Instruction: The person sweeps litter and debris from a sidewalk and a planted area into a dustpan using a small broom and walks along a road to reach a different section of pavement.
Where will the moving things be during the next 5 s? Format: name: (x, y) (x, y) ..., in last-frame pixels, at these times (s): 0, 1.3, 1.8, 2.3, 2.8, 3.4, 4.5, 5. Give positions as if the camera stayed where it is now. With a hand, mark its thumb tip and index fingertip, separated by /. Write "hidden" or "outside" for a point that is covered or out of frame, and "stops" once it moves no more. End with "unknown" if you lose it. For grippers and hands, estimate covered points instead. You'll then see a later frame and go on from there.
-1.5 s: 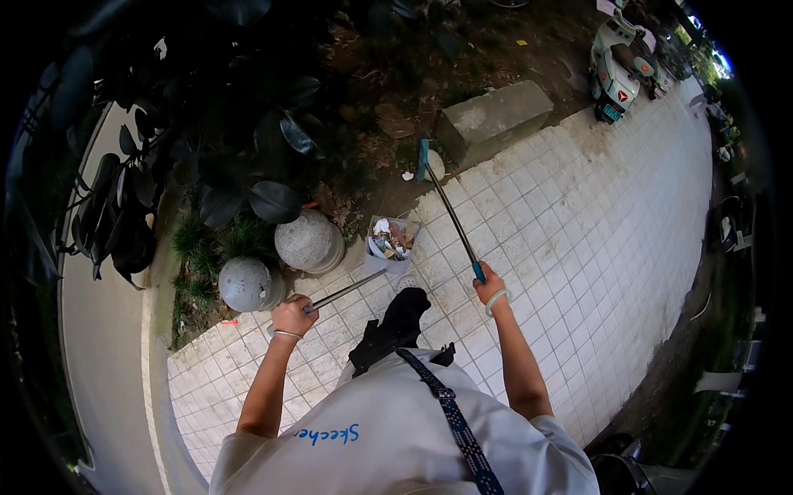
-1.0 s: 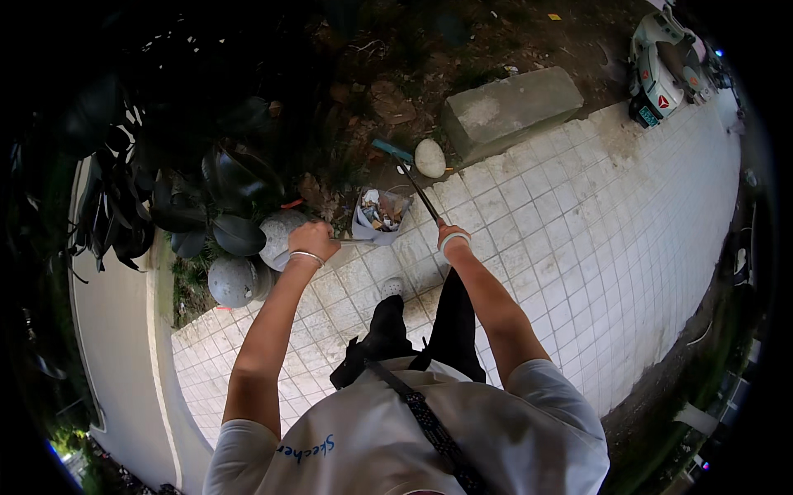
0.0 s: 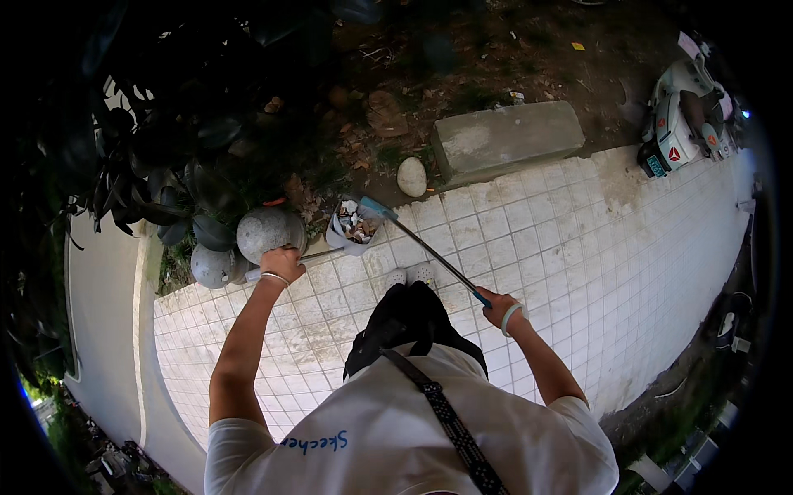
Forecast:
small teal broom with metal handle: (424, 245) (456, 201) (456, 232) (404, 240) (400, 231) (443, 212) (560, 91) (568, 74)
gray long-handled dustpan: (353, 228) (370, 235) (367, 235) (366, 238) (369, 240) (394, 231) (550, 40) (546, 33)
left hand: (296, 266)/(292, 263) (322, 264)/(318, 258) (326, 258)/(322, 252) (323, 252)/(321, 245) (324, 255)/(323, 248) (306, 302)/(302, 298) (512, 101)/(507, 95) (552, 84)/(551, 79)
right hand: (489, 308)/(479, 287) (485, 267)/(486, 246) (494, 310)/(492, 290) (439, 289)/(435, 275) (436, 275)/(429, 260) (498, 285)/(493, 262) (583, 119)/(576, 113) (610, 110)/(598, 104)

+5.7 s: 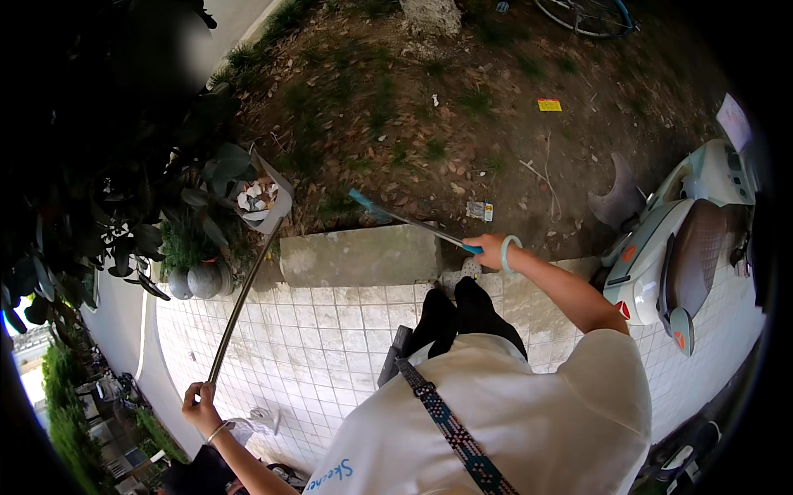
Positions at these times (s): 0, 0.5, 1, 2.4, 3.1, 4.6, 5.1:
small teal broom with metal handle: (411, 222) (387, 216) (417, 195) (492, 87) (587, 105) (546, 80) (539, 124)
gray long-handled dustpan: (263, 200) (268, 199) (284, 191) (417, 157) (462, 166) (468, 157) (424, 144)
yellow and red card: (549, 105) (549, 105) (549, 105) (549, 105) (549, 105) (549, 105) (470, 94)
left hand: (202, 386)/(200, 385) (221, 391)/(218, 390) (229, 360)/(226, 360) (345, 299)/(338, 298) (370, 284)/(365, 281) (381, 277)/(376, 275) (356, 308)/(350, 307)
right hand: (480, 260)/(465, 242) (454, 217)/(433, 213) (478, 227)/(473, 211) (539, 130)/(534, 121) (588, 142)/(588, 139) (562, 127)/(561, 124) (602, 166)/(594, 162)

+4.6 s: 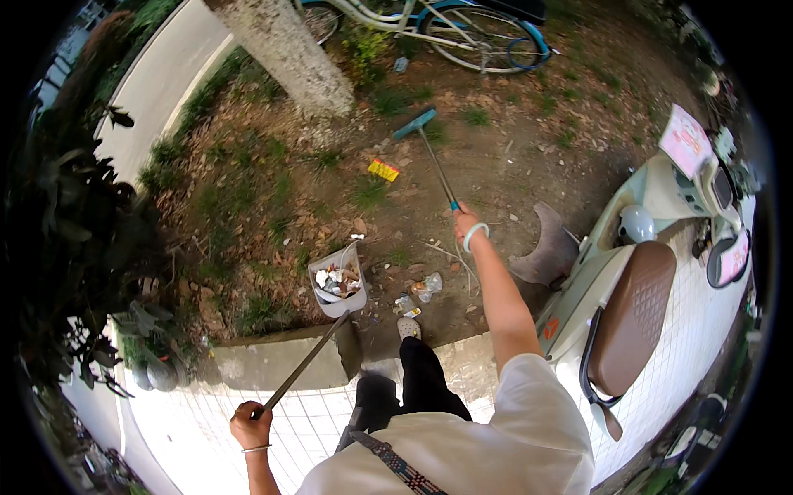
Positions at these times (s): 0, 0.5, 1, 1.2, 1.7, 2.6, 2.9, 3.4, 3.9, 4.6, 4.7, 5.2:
small teal broom with metal handle: (434, 158) (420, 222) (396, 242) (413, 212) (388, 234) (401, 238) (387, 208) (414, 255) (426, 323) (459, 353) (468, 342) (457, 367)
gray long-handled dustpan: (337, 283) (287, 283) (270, 296) (276, 302) (287, 307) (269, 314) (273, 310) (268, 328) (269, 365) (329, 397) (345, 408) (394, 423)
yellow and red card: (384, 171) (348, 192) (357, 184) (353, 186) (344, 189) (359, 259) (372, 247) (372, 247) (397, 302) (439, 326) (435, 337) (435, 337)
crumpled clear plastic wrapper: (429, 287) (429, 287) (429, 287) (429, 287) (429, 287) (429, 287) (429, 287) (429, 287) (429, 287) (422, 350) (394, 395) (394, 395)
small white stub of litter: (358, 236) (358, 236) (358, 236) (358, 236) (358, 236) (358, 236) (358, 236) (358, 236) (366, 294) (385, 325) stops
left hand: (264, 411)/(260, 410) (248, 436)/(243, 435) (249, 446)/(246, 446) (256, 450)/(251, 448) (266, 453)/(261, 451) (267, 455)/(263, 455) (263, 454)/(259, 452) (258, 456)/(255, 455) (255, 467)/(250, 464) outside outside (347, 483)/(342, 482)
right hand: (456, 211)/(457, 204) (497, 256)/(491, 249) (449, 266)/(444, 260) (466, 252)/(465, 242) (427, 269)/(429, 261) (467, 246)/(462, 236) (431, 249)/(432, 236) (465, 285)/(463, 278) (479, 347)/(476, 336) (503, 384)/(500, 373) (512, 383)/(508, 375) (482, 405)/(482, 395)

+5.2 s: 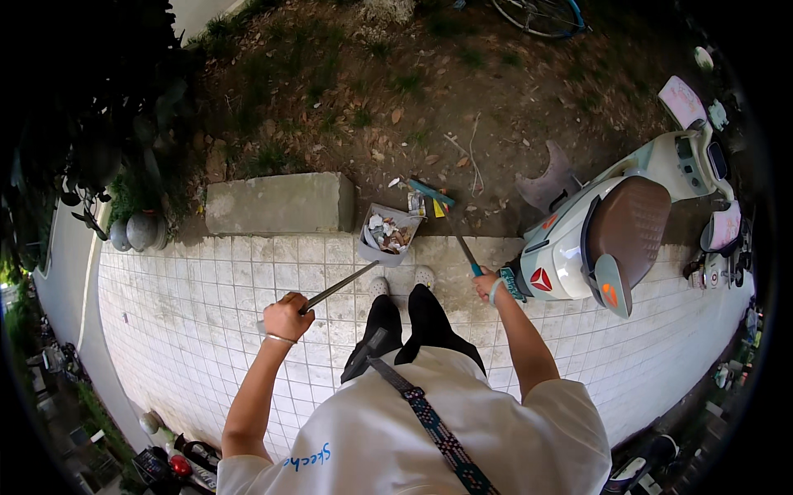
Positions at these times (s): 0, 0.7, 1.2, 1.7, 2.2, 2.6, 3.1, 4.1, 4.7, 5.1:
small teal broom with metal handle: (456, 229) (462, 220) (465, 219) (460, 221) (434, 244) (481, 228) (463, 253) (449, 250) (460, 248) (473, 248)
gray long-handled dustpan: (388, 235) (370, 245) (374, 246) (375, 247) (377, 246) (379, 246) (388, 247) (380, 243) (384, 239) (389, 238)
crumpled clear plastic wrapper: (396, 205) (396, 205) (396, 205) (394, 211) (392, 225) (405, 224) stops
small flattened white carton: (416, 204) (416, 204) (416, 204) (412, 216) (410, 225) (415, 231) stops
small white stub of litter: (394, 182) (394, 182) (394, 182) (383, 194) (371, 199) (362, 197) stops
left hand: (308, 310)/(303, 307) (334, 286)/(328, 283) (340, 279)/(335, 276) (335, 278)/(332, 274) (335, 275)/(331, 272) (338, 274)/(334, 270) (333, 274)/(328, 268) (335, 272)/(333, 269) (329, 272)/(325, 269) (331, 267)/(327, 263)
right hand: (473, 280)/(474, 271) (496, 270)/(497, 253) (503, 263)/(502, 246) (505, 255)/(500, 236) (466, 288)/(466, 268) (490, 281)/(494, 269) (478, 299)/(479, 289) (470, 294)/(475, 279) (471, 302)/(475, 288) (471, 298)/(478, 282)

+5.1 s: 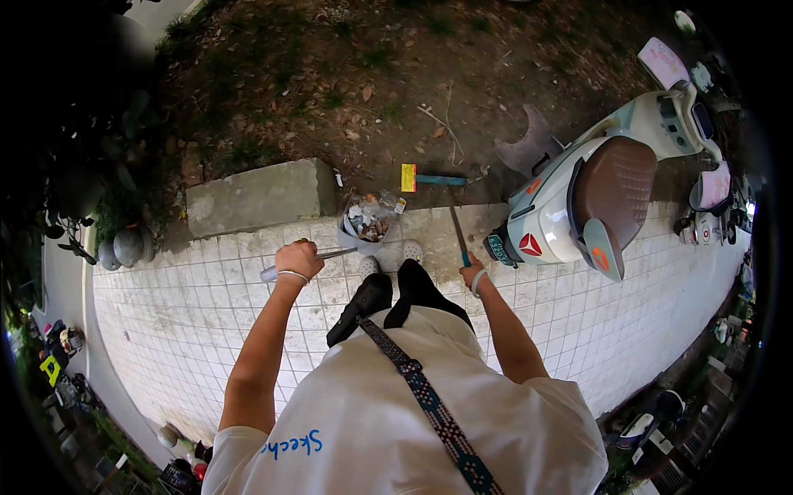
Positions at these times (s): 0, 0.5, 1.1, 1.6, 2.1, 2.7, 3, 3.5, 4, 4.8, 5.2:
small teal broom with metal handle: (455, 219) (455, 204) (463, 203) (450, 220) (422, 243) (409, 225) (390, 183) (402, 179) (411, 184) (382, 171) (424, 197)
yellow and red card: (408, 177) (398, 182) (392, 184) (383, 196) (383, 195) (385, 192) (383, 196) (383, 196) (382, 195) (390, 194) (393, 196)
left hand: (315, 260)/(310, 257) (317, 266)/(313, 264) (319, 268)/(315, 265) (325, 270)/(318, 265) (325, 273)/(320, 271) (332, 290)/(327, 287) (332, 287)/(327, 285) (331, 282)/(327, 279) stops
right hand: (459, 269)/(465, 252) (467, 258)/(474, 239) (475, 255)/(477, 237) (481, 277)/(480, 258) (463, 289)/(459, 267) (452, 262)/(446, 241) (431, 226)/(424, 206) (453, 197)/(440, 183) (449, 193)/(448, 184) (435, 200)/(426, 188) (477, 223)/(471, 208)

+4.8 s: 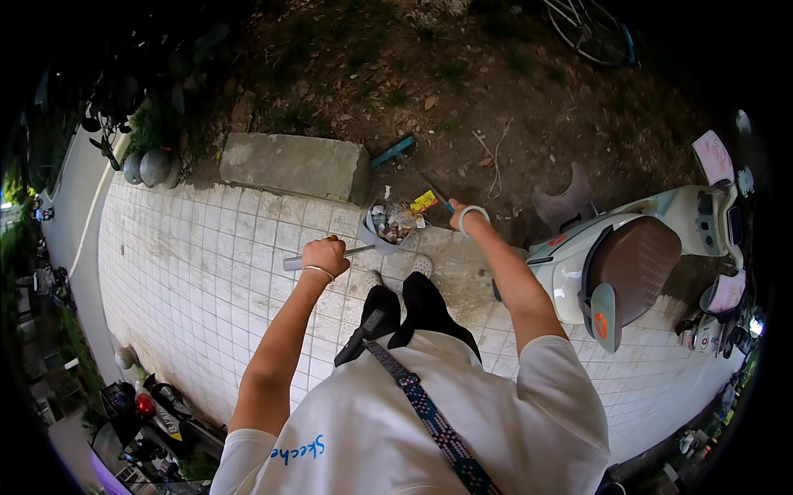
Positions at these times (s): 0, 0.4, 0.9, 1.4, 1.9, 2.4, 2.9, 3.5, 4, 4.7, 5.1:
small teal broom with metal handle: (424, 177) (455, 216) (423, 253) (392, 268) (404, 229) (403, 245) (380, 275) (394, 301) (365, 298) (231, 306) (181, 250)
gray long-handled dustpan: (389, 224) (389, 223) (387, 229) (351, 255) (344, 255) (344, 259) (358, 272) (378, 290) (345, 310) (209, 314) (167, 299)
yellow and red card: (424, 202) (426, 204) (426, 205) (426, 205) (363, 228) (366, 232) (379, 246) (395, 272) (351, 287) (193, 294) (156, 285)
left hand: (341, 260)/(337, 256) (340, 259)/(337, 254) (345, 260)/(341, 253) (300, 289)/(296, 285) (304, 290)/(301, 285) (307, 281)/(304, 276) (295, 296)/(290, 293) (284, 324)/(277, 323) (266, 354)/(261, 349) (212, 388)/(209, 388) (186, 373)/(185, 373)
right hand: (464, 221)/(459, 208) (496, 257)/(495, 242) (421, 302)/(431, 283) (410, 316)/(414, 296) (417, 278)/(419, 256) (412, 297)/(420, 281) (384, 313)/(385, 306) (393, 332)/(395, 325) (374, 332)/(375, 321) (266, 338)/(266, 321) (205, 275)/(208, 258)

